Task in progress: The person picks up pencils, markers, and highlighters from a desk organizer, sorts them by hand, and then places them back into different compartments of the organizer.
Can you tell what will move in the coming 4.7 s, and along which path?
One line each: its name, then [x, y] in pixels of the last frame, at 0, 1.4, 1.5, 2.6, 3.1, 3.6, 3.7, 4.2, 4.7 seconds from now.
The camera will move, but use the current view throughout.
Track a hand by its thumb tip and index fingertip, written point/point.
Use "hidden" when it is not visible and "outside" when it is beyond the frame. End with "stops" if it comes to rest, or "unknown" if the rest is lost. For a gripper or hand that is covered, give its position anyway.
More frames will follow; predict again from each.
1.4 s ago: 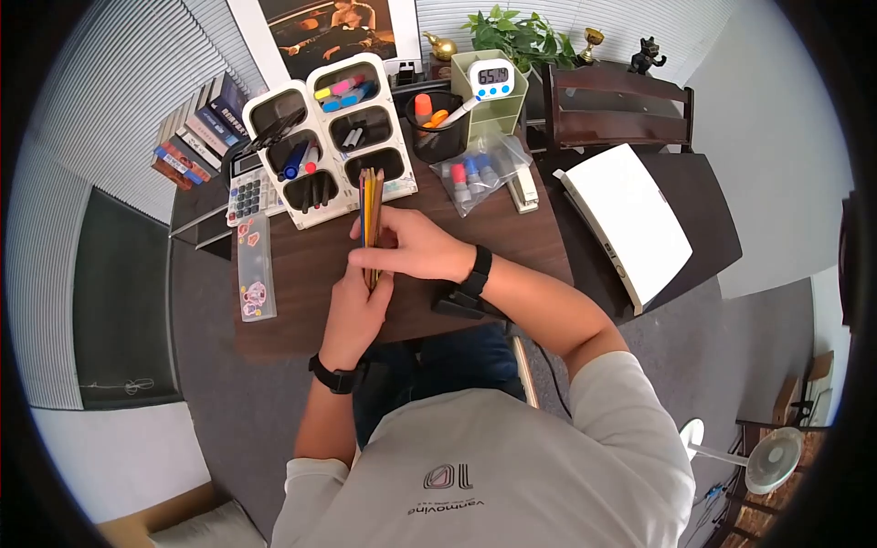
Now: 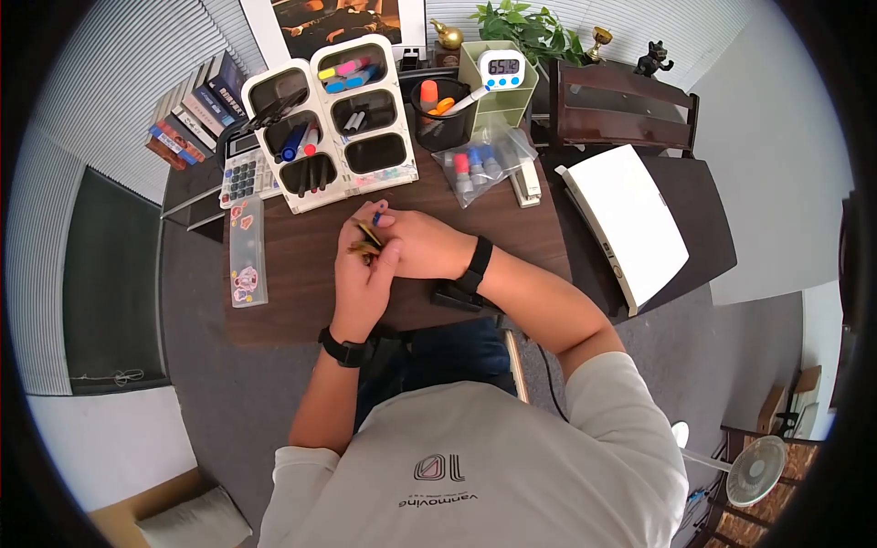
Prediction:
bunch of colored pencils: [369, 241] [311, 269] [316, 268] [326, 266] stops
dark brown pencil: hidden [377, 181] [383, 173] [357, 182] stops
yellow pencil: hidden [325, 255] [331, 256] [328, 246] [360, 222] [372, 167] [367, 167] [358, 171] [358, 171]
pink pencil: hidden [309, 275] [314, 274] hidden hidden hidden hidden [331, 265] [331, 267]
left hand: [395, 244]/[381, 211] [284, 250]/[310, 227] [287, 249]/[318, 226] [315, 253]/[327, 225] [309, 250]/[327, 227] stops
right hand: [373, 266]/[369, 245] [408, 178]/[411, 166] [411, 172]/[413, 160] [362, 292]/[349, 281] [380, 241]/[380, 220] [384, 193]/[377, 170] [380, 199]/[371, 173] [383, 205]/[365, 173] [367, 291]/[345, 280]

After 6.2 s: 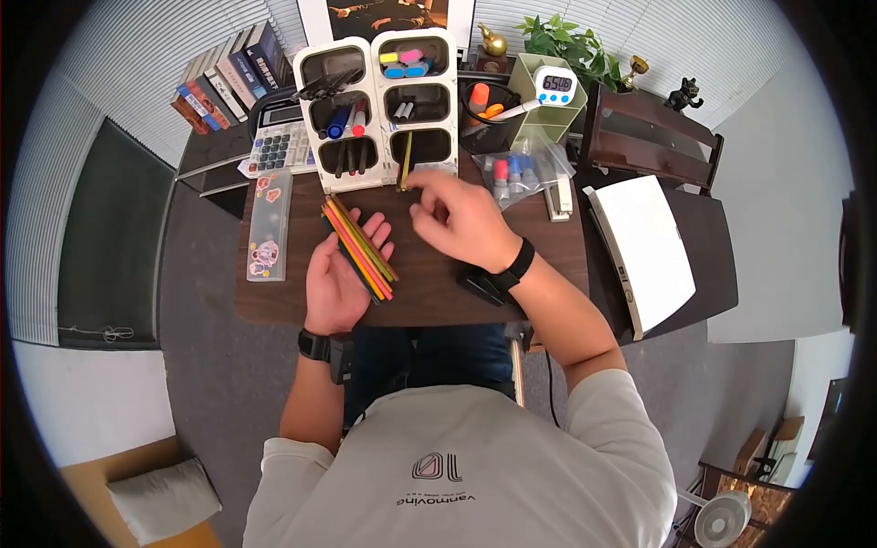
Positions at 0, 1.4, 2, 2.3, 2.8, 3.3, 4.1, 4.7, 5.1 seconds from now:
olive green pencil: [370, 247] [363, 244] [381, 210] [450, 152] [422, 161] stops
orange pencil: hidden hidden [365, 244] [365, 245] [363, 245] [368, 239] [426, 156] stops
pink pencil: [360, 251] [360, 250] [361, 250] [363, 250] [362, 251] [365, 251] [363, 252] [367, 204] [388, 192]
right hand: [419, 217]/[405, 188] [426, 198]/[418, 180] [420, 231]/[411, 218] [463, 166]/[462, 155] [422, 215]/[407, 193] [393, 268]/[382, 251] [425, 189]/[432, 173] [395, 275]/[383, 246] [441, 199]/[445, 187]

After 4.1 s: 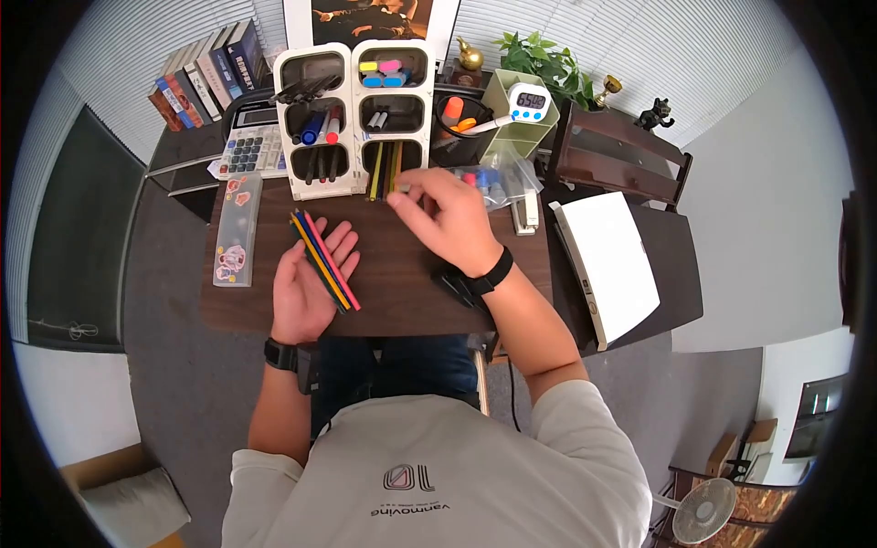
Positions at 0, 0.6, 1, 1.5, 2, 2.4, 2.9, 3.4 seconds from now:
pink pencil: [330, 260] [338, 212] [359, 201] [433, 156] [427, 167] [409, 170] stops
right hand: [395, 200]/[403, 184] [363, 284]/[352, 255] [412, 210]/[417, 198] [437, 179]/[441, 169] [441, 176]/[442, 169] [407, 187]/[413, 169] [367, 285]/[354, 262] [357, 320]/[331, 299]

